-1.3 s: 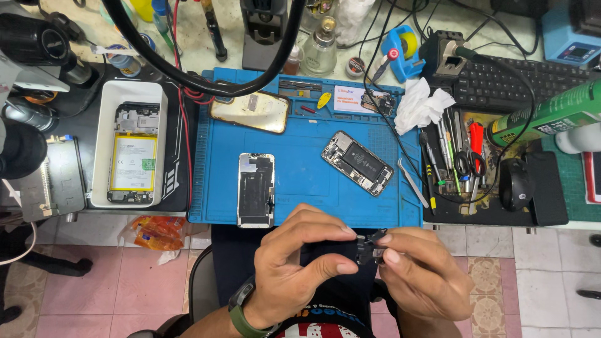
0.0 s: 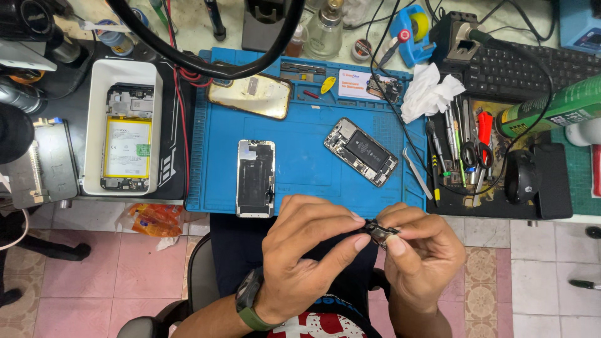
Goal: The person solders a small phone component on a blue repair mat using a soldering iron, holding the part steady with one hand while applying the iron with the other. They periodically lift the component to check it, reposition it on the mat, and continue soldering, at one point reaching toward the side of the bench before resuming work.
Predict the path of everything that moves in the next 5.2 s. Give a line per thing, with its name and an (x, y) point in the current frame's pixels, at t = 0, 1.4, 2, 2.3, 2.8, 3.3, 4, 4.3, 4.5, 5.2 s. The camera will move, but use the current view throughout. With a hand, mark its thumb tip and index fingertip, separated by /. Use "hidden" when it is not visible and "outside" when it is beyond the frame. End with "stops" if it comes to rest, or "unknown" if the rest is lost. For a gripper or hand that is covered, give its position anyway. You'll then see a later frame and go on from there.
small black phone flex component: (380, 233) (395, 250) (393, 253) (396, 261) (399, 265) (395, 263) (378, 275) (376, 271) (378, 270) (371, 261)
left hand: (364, 241)/(357, 222) (391, 263)/(379, 238) (384, 269)/(385, 264) (385, 276)/(392, 277) (385, 280)/(400, 283) (384, 276)/(361, 253) (359, 271)/(355, 255) (354, 266)/(353, 251) (353, 262)/(357, 250) (364, 273)/(361, 265)
right hand: (392, 238)/(399, 237) (408, 250)/(403, 234) (406, 255)/(401, 238) (409, 262)/(404, 247) (412, 265)/(406, 252) (411, 267)/(412, 249) (380, 279)/(385, 285) (375, 279)/(381, 285) (376, 285)/(386, 285) (403, 288)/(446, 269)

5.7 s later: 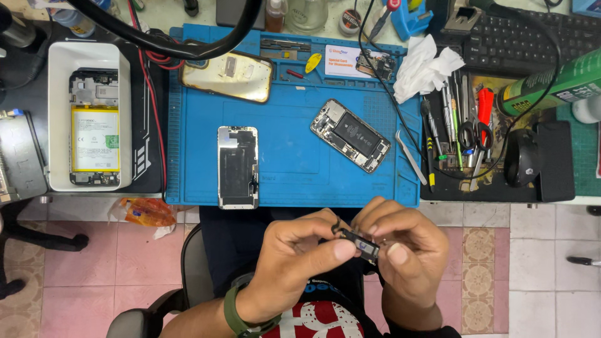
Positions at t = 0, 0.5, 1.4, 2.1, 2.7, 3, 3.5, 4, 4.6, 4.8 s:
small black phone flex component: (359, 243) (356, 235) (369, 223) (380, 236) (386, 249) (385, 250) (380, 242) (386, 255) (383, 251) (375, 240)
left hand: (347, 249)/(352, 246) (349, 247)/(342, 244) (359, 241)/(357, 225) (355, 246)/(363, 240) (362, 259)/(367, 250) (361, 260)/(366, 251) (357, 252)/(360, 246) (362, 265)/(365, 253) (358, 260)/(361, 249) (353, 251)/(355, 241)
right hand: (396, 250)/(376, 230) (362, 236)/(370, 222) (372, 221)/(388, 213) (384, 236)/(397, 227) (386, 255)/(405, 243) (385, 255)/(405, 244) (378, 250)/(398, 236) (383, 264)/(408, 253) (377, 260)/(401, 247) (375, 247)/(392, 236)

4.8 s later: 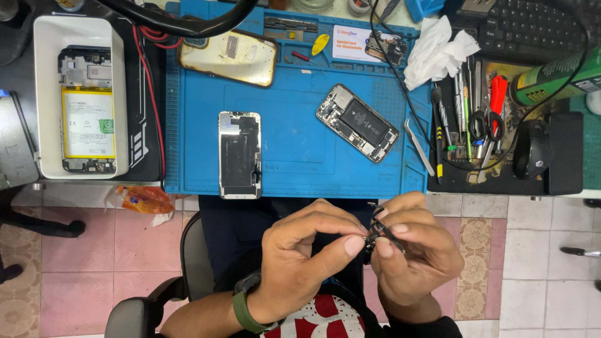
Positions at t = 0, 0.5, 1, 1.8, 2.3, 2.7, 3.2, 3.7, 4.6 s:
small black phone flex component: (380, 232) (380, 218) (378, 213) (373, 210) (352, 212) (359, 237) (363, 253) (328, 211) (307, 159)
left hand: (357, 243)/(360, 233) (363, 237)/(359, 219) (349, 227)/(346, 215) (358, 230)/(351, 210) (331, 210)/(337, 197) (343, 236)/(349, 225) (349, 250)/(358, 240) (318, 207)/(320, 189) (292, 172)/(296, 158)
right hand: (380, 239)/(398, 228) (380, 224)/(397, 220) (370, 226)/(367, 219) (364, 226)/(348, 225) (352, 239)/(359, 228) (350, 252)/(369, 237) (361, 267)/(372, 248) (336, 216)/(337, 199) unknown

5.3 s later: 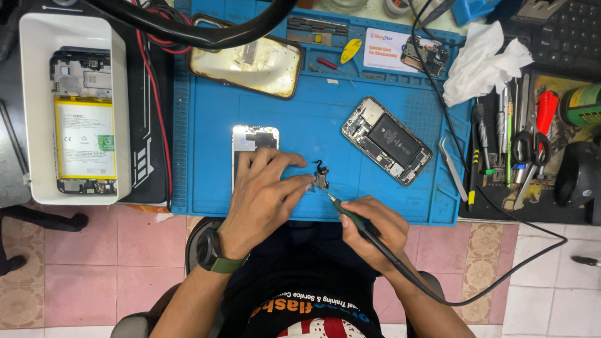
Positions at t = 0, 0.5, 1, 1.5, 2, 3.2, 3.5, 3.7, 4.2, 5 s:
small black phone flex component: (321, 177) (325, 185) (325, 185) (326, 189) (327, 193) stops
green-handled soldering iron: (364, 228) (361, 239) (360, 239) (361, 245) (362, 251) stops
left hand: (307, 190)/(311, 179) (309, 199)/(313, 192) (310, 199)/(312, 190) (310, 202)/(313, 193) (312, 207)/(312, 197) (313, 207)/(313, 199) stops
right hand: (343, 215)/(346, 203) (341, 222)/(345, 210) (340, 223)/(345, 211) (341, 228)/(347, 217) (342, 234)/(348, 223) (345, 230)/(352, 222) (348, 229)/(353, 220) (346, 228)/(353, 220) (346, 232)/(352, 224) (346, 234)/(352, 226)

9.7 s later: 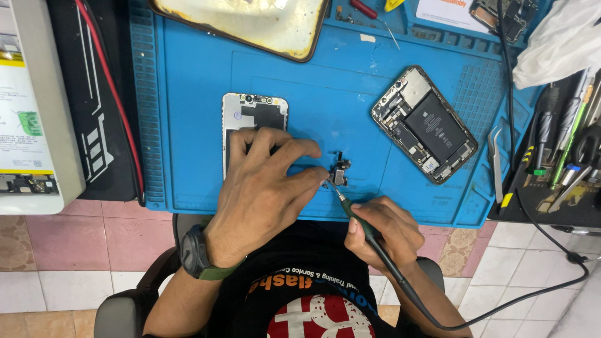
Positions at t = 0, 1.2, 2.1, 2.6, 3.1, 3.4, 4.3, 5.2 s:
small black phone flex component: (339, 171) (339, 171) (337, 167) (342, 166) (342, 166) (342, 168) (352, 164) (341, 191)
green-handled soldering iron: (369, 236) (371, 236) (391, 183) (377, 162) (422, 200) (401, 213) (397, 183) (387, 229)
left hand: (319, 190)/(323, 180) (318, 190)/(322, 181) (317, 180)/(318, 173) (321, 179)/(323, 174) (322, 180)/(325, 173) (314, 182)/(323, 171) (335, 196)/(305, 154) (337, 209)/(333, 168)
right hand: (350, 215)/(359, 206) (353, 215)/(360, 206) (368, 164)/(383, 144) (348, 135)/(364, 121) (404, 188)/(421, 172) (387, 197)/(404, 185) (342, 182)/(383, 155) (336, 217)/(378, 206)

